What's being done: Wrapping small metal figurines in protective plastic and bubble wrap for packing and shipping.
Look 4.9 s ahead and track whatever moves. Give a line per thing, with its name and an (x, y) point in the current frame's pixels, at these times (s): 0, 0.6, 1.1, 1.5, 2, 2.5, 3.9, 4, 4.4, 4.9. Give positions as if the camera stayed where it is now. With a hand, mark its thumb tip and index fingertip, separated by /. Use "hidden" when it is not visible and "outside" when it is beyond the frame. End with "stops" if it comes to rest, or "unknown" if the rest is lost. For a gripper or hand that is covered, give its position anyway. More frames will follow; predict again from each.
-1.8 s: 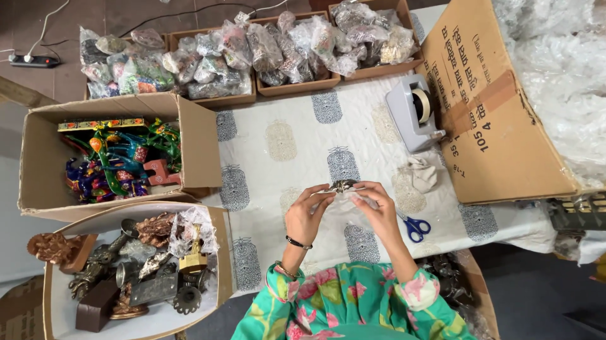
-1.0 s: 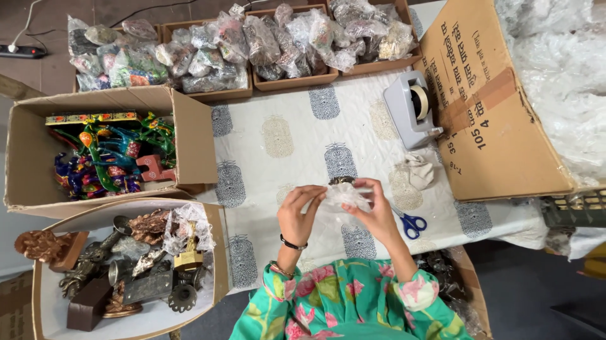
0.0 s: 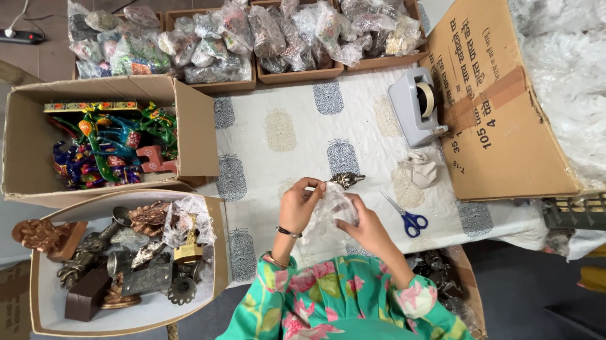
clear bubble wrap piece: (330, 212) (348, 207) (353, 216) (355, 219) (351, 221) (343, 222) (355, 220) (354, 216) (347, 210) (348, 215)
left hand: (323, 187)/(321, 187) (335, 203)/(325, 181) (344, 215)/(328, 177) (339, 206)/(337, 201) (331, 201)/(331, 198) (318, 193)/(314, 194) (344, 204)/(345, 199) (345, 204)/(345, 200) (343, 198)/(341, 195) (345, 205)/(343, 202)
right hand: (335, 222)/(342, 198) (349, 207)/(358, 178) (366, 193)/(369, 189) (363, 198)/(363, 196) (364, 200)/(362, 195) (364, 205)/(361, 200) (357, 212)/(362, 197) (360, 211)/(368, 191) (348, 207)/(355, 196) (354, 208)/(357, 207)

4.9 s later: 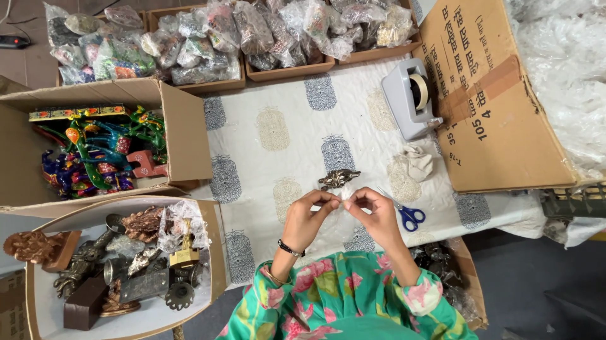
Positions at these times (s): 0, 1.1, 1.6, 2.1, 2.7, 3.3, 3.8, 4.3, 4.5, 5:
clear bubble wrap piece: (341, 212) (330, 213) (325, 226) (323, 224) (333, 219) (339, 217) (343, 209) (335, 211) (338, 211) (312, 217)
left hand: (336, 203)/(335, 200) (307, 184)/(308, 183) (323, 187)/(323, 184) (276, 177)/(278, 173) (309, 191)/(308, 202) (320, 195)/(317, 192) (326, 197)/(324, 191) (330, 198)/(326, 190) (332, 198)/(326, 196) (292, 177)/(294, 179)
right hand: (347, 205)/(350, 203) (346, 211)/(356, 220) (333, 214)/(337, 206) (350, 208)/(354, 204) (351, 197)/(352, 192) (350, 206)/(351, 199) (349, 211)/(348, 189) (342, 203)/(341, 195) (335, 210)/(341, 196) (342, 230)/(334, 224)

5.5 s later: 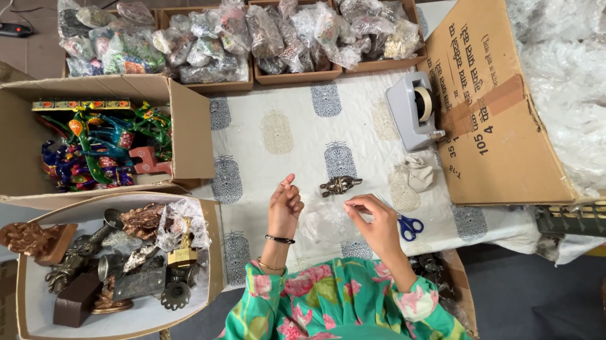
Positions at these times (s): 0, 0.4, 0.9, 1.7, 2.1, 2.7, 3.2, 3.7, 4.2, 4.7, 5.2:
clear bubble wrap piece: (324, 225) (331, 223) (335, 225) (343, 232) (345, 228) (347, 236) (349, 234) (356, 223) (366, 228) (370, 226) (355, 237)
left hand: (289, 186)/(294, 178) (329, 202)/(325, 194) (329, 194)/(324, 198) (333, 203)/(329, 198) (329, 202)/(322, 197) (318, 191)/(319, 192) (304, 184)/(313, 187) (322, 197)/(318, 191) (331, 198)/(328, 194) (341, 201)/(334, 194) (348, 200)/(341, 196)
right hand: (347, 207)/(349, 202) (347, 209)/(348, 204) (343, 218)/(346, 217) (359, 210)/(364, 200) (375, 200)/(372, 194) (357, 229)/(350, 209) (362, 220)/(356, 215) (377, 208)/(373, 202) (379, 207)/(376, 202) (379, 207)/(376, 200) (347, 221)/(344, 183)

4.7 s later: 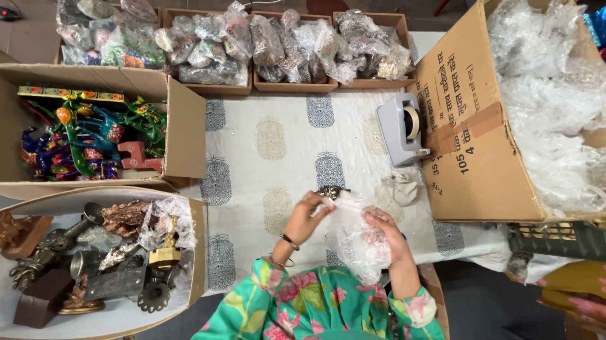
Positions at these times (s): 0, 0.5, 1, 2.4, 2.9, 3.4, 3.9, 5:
clear bubble wrap piece: (360, 236) (346, 245) (358, 244) (328, 234) (318, 243) (323, 235) (327, 232) (333, 223)
left hand: (333, 209)/(326, 203) (341, 208)/(334, 205) (331, 211)/(319, 207) (317, 216)/(309, 211) (323, 210)/(310, 229) (324, 209)/(309, 226) (322, 209)/(311, 226) (316, 197)/(318, 200)
right hand: (369, 218)/(366, 211) (339, 229)/(337, 191) (380, 211)/(373, 202) (358, 192)/(358, 188) (326, 215)/(328, 208) (359, 189)/(357, 191) (362, 192)/(357, 191) (366, 189)/(364, 190)

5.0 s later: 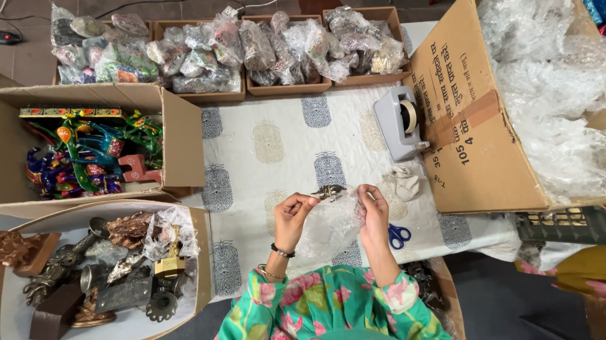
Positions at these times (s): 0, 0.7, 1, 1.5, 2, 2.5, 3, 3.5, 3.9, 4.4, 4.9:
left hand: (312, 200)/(315, 203) (327, 200)/(325, 200) (323, 196)/(319, 200) (284, 188)/(287, 188) (277, 184)/(285, 201) (288, 196)/(285, 191) (301, 187)/(306, 180) (279, 202)/(279, 209) (282, 196)/(282, 212) (323, 204)/(322, 202) (314, 209)/(310, 207)
right hand: (363, 190)/(361, 190) (348, 197)/(348, 195) (334, 211)/(356, 208) (357, 203)/(365, 195) (352, 205)/(354, 195) (346, 207)/(348, 199) (341, 210)/(341, 202) (341, 210)/(337, 205) (337, 212)/(334, 201) (335, 218)/(337, 192) (338, 212)/(343, 195)

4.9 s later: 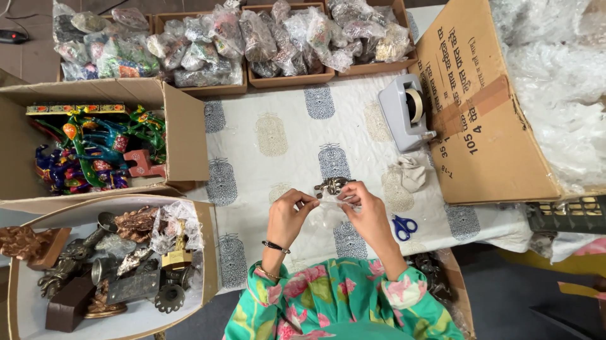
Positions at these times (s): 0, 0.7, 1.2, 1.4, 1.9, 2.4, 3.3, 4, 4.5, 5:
clear bubble wrap piece: (324, 215) (329, 211) (334, 219) (335, 220) (339, 220) (342, 212) (332, 209) (330, 213) (332, 213) (323, 216)
blue-handled scissors: (401, 225) (401, 225) (401, 225) (401, 225) (401, 225) (401, 225) (401, 225) (398, 223) (389, 226) (365, 220)
left hand: (316, 203)/(313, 201) (309, 199)/(309, 200) (333, 209)/(330, 204) (334, 209)/(334, 203) (334, 209)/(334, 206) (321, 209)/(322, 211) (305, 185)/(300, 172) (318, 198)/(313, 206) (326, 210)/(313, 210) (317, 213)/(307, 209)
right hand: (340, 206)/(345, 189) (343, 212)/(345, 196) (338, 215)/(345, 200) (341, 215)/(344, 202) (351, 203)/(358, 196) (373, 181)/(385, 184) (344, 194)/(341, 190) (395, 237)/(406, 222) (395, 241)/(400, 237) (367, 244)/(367, 223)

